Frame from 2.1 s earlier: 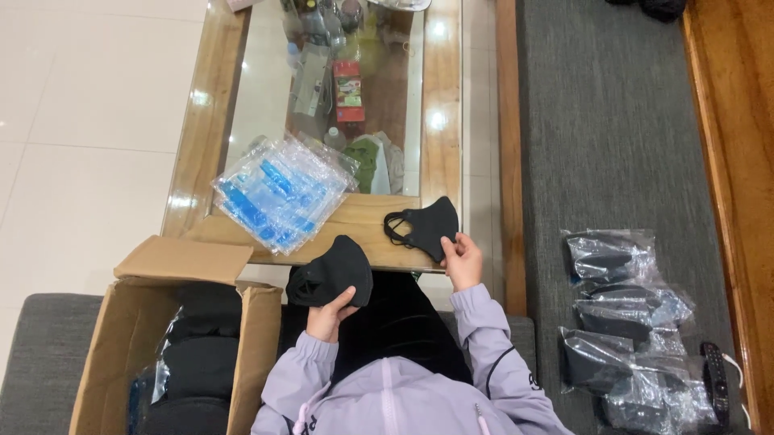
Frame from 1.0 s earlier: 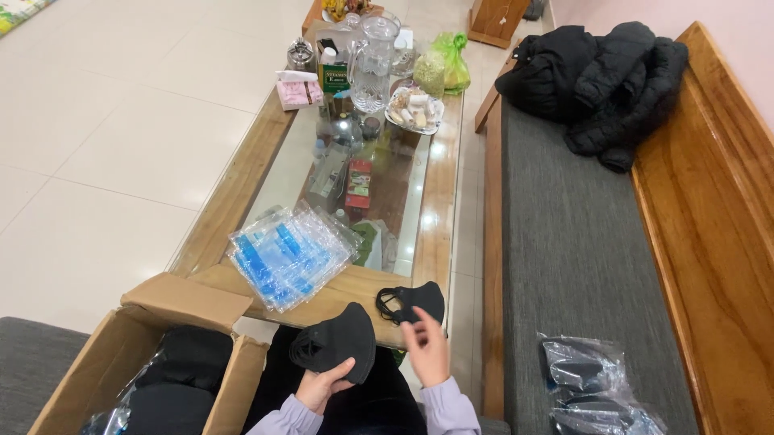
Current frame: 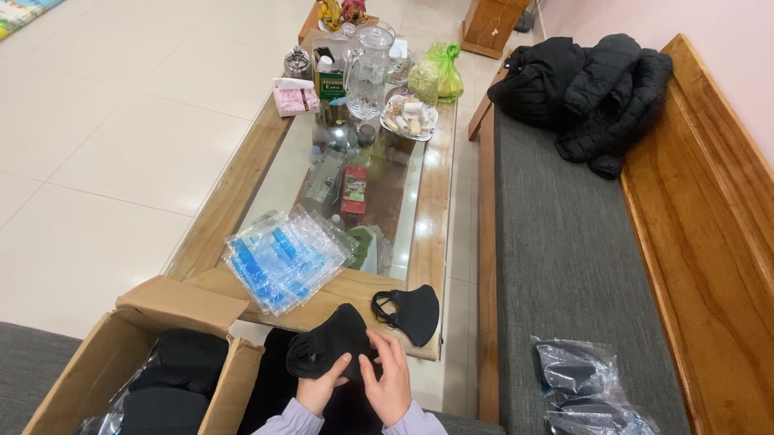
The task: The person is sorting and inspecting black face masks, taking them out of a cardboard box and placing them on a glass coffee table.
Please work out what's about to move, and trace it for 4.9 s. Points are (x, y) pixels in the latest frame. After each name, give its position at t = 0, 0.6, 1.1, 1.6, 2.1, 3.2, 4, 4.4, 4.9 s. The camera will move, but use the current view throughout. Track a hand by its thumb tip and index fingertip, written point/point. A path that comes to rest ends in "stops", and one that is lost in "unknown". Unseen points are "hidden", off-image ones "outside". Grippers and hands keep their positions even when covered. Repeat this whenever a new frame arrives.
stack of black face masks: (330, 346) (339, 351) (342, 354) (342, 354) (345, 358) (315, 343) (322, 347) (331, 347) (342, 352)
left hand: (348, 355)/(338, 342) (356, 362)/(350, 350) (358, 369)/(351, 354) (358, 369)/(350, 355) (361, 372)/(354, 359) (343, 357)/(322, 351) (343, 360)/(338, 356) (350, 363)/(348, 359) (360, 364)/(354, 351)
right hand: (363, 356)/(366, 331) (368, 357)/(375, 324) (369, 354)/(376, 327) (367, 353)/(374, 325) (373, 348)/(379, 334) (425, 323)/(427, 321) (424, 321)/(439, 308) (425, 322)/(441, 307) (373, 341)/(376, 319)

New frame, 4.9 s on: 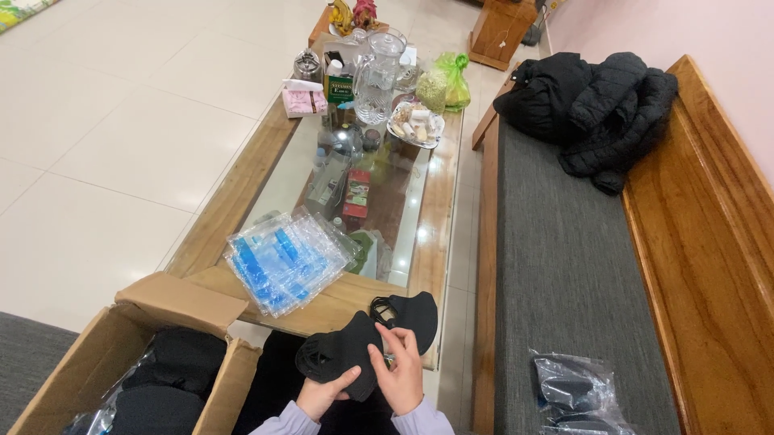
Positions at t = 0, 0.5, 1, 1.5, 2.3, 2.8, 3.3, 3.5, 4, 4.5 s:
stack of black face masks: (340, 356) (340, 359) (331, 351) (313, 351) (322, 353) (336, 358) (344, 369) (344, 371) (336, 362) (332, 352)
black face mask: hidden hidden (341, 354) (407, 317) stops
left hand: (357, 369)/(351, 355) (359, 370)/(355, 357) (354, 371)/(346, 356) (344, 364)/(318, 359) (343, 366)/(335, 358) (352, 373)/(347, 362) (358, 384)/(353, 371) (358, 385)/(353, 375) (354, 377)/(348, 369) (352, 377)/(346, 364)
right hand: (372, 346)/(376, 324) (365, 353)/(374, 347) (371, 352)/(372, 339) (419, 330)/(429, 326) (422, 330)/(438, 316) (389, 336)/(391, 321) (373, 346)/(372, 329) (374, 347)/(372, 337) (365, 357)/(369, 352) (371, 361)/(370, 357)

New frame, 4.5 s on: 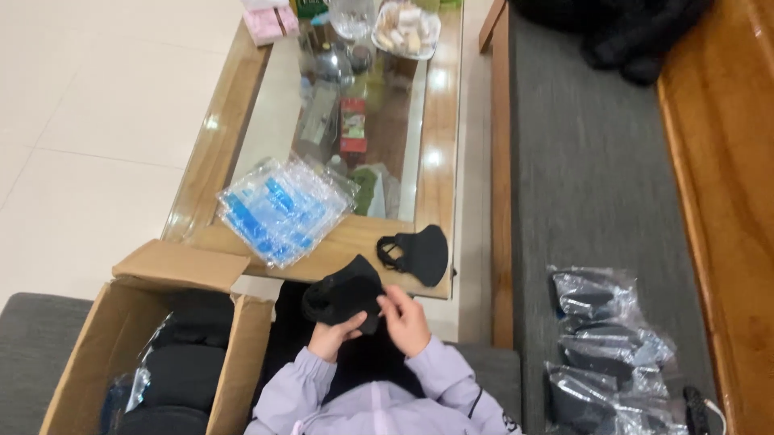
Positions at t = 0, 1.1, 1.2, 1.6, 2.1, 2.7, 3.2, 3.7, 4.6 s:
stack of black face masks: (342, 294) (333, 296) (333, 295) (343, 297) (363, 310) (365, 318) (356, 309) (346, 299) (322, 300)
black face mask: (351, 300) (415, 253) (415, 253) (414, 255) (414, 255) (414, 255) (414, 255) (414, 255) hidden
black face mask: hidden hidden hidden hidden hidden hidden hidden (353, 304) (416, 252)
left hand: (365, 315)/(359, 302) (353, 312)/(348, 305) (353, 311)/(347, 303) (363, 313)/(357, 299) (378, 326)/(370, 305) (380, 330)/(374, 320) (372, 321)/(366, 311) (366, 314)/(357, 302) (351, 311)/(324, 300)
right hand: (382, 299)/(381, 295) (436, 267)/(450, 251) (437, 268)/(447, 253) (437, 269)/(447, 252) (383, 295)/(387, 267) (387, 290)/(383, 290) (376, 301)/(377, 287) (378, 303)/(376, 308) (430, 271)/(442, 259)

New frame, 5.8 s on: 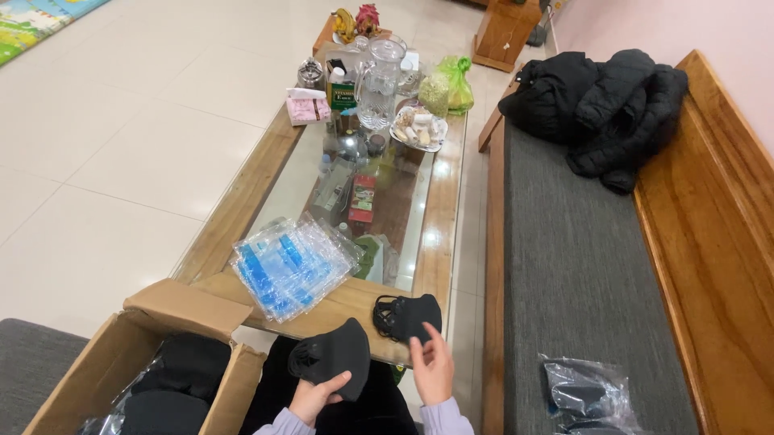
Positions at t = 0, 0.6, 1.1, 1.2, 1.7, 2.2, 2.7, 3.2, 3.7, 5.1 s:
stack of black face masks: (331, 358) (349, 372) (353, 380) (352, 379) (333, 359) (315, 359) (326, 357) (334, 371) (333, 368) (334, 354)
black face mask: hidden hidden hidden hidden (339, 366) (411, 317) (411, 321) stops
left hand: (349, 370)/(337, 358) (362, 384)/(359, 369) (365, 394)/(364, 384) (364, 392)/(362, 382) (355, 379)/(348, 365) (335, 374)/(323, 359) (344, 372)/(334, 362) (346, 386)/(342, 372) (344, 380)/(346, 368) (351, 370)/(349, 358)
right hand: (414, 340)/(424, 325) (373, 358)/(382, 327) (384, 355)/(384, 358) (382, 353)/(384, 354) (366, 369)/(367, 363) (426, 337)/(434, 332) (428, 341)/(442, 324) (428, 342)/(434, 327) (433, 339)/(438, 323) (355, 378)/(358, 367)

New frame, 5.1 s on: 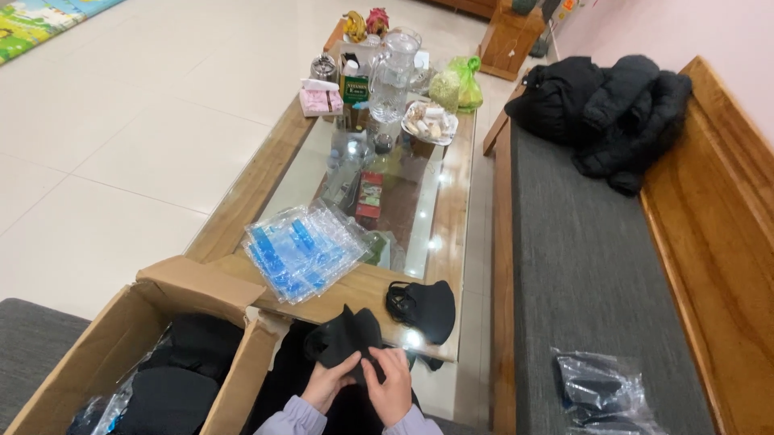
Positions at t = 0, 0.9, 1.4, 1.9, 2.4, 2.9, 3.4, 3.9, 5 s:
stack of black face masks: (342, 338) (337, 341) (337, 340) (344, 344) (356, 359) (355, 362) (346, 340) stops
black face mask: (348, 346) (423, 307) (420, 306) (422, 307) (422, 307) (422, 307) (422, 307) hidden hidden
black face mask: hidden hidden hidden hidden hidden hidden (350, 351) (422, 307) (419, 306)
left hand: (359, 355)/(357, 344) (355, 356)/(342, 335) (351, 353)/(347, 335) (357, 356)/(354, 343) (367, 372)/(365, 360) (366, 372)/(363, 361) (360, 361)/(356, 348) (357, 362)/(346, 339) (355, 360)/(351, 342)
right hand: (364, 360)/(367, 351) (439, 328)/(447, 321) (436, 327)/(444, 312) (383, 341)/(393, 318) (375, 340)/(383, 313) (375, 343)/(376, 331) (379, 353)/(375, 348) (442, 326)/(449, 318) (428, 328)/(435, 306)

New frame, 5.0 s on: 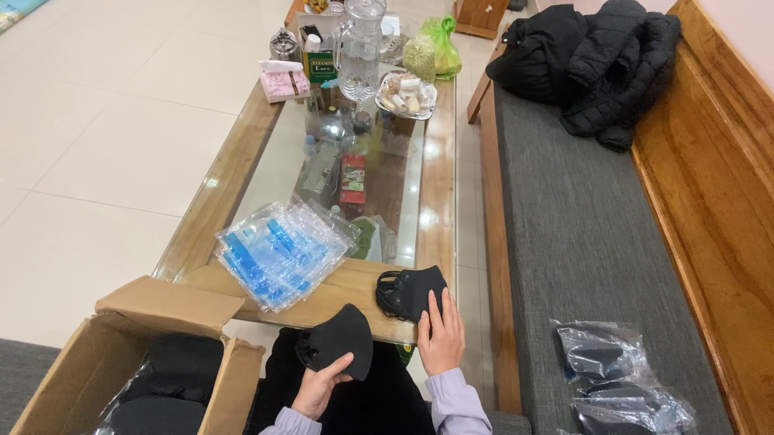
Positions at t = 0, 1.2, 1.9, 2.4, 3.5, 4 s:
stack of black face masks: (336, 342) (348, 355) (344, 357) (336, 335) (334, 342) (333, 344)
black face mask: hidden hidden hidden (337, 352) (416, 295) (413, 298)
right hand: (425, 316)/(430, 292) (370, 344)/(378, 311) (362, 343)/(360, 326) (366, 349)/(360, 342) (437, 314)/(450, 295) (418, 317)/(428, 292)

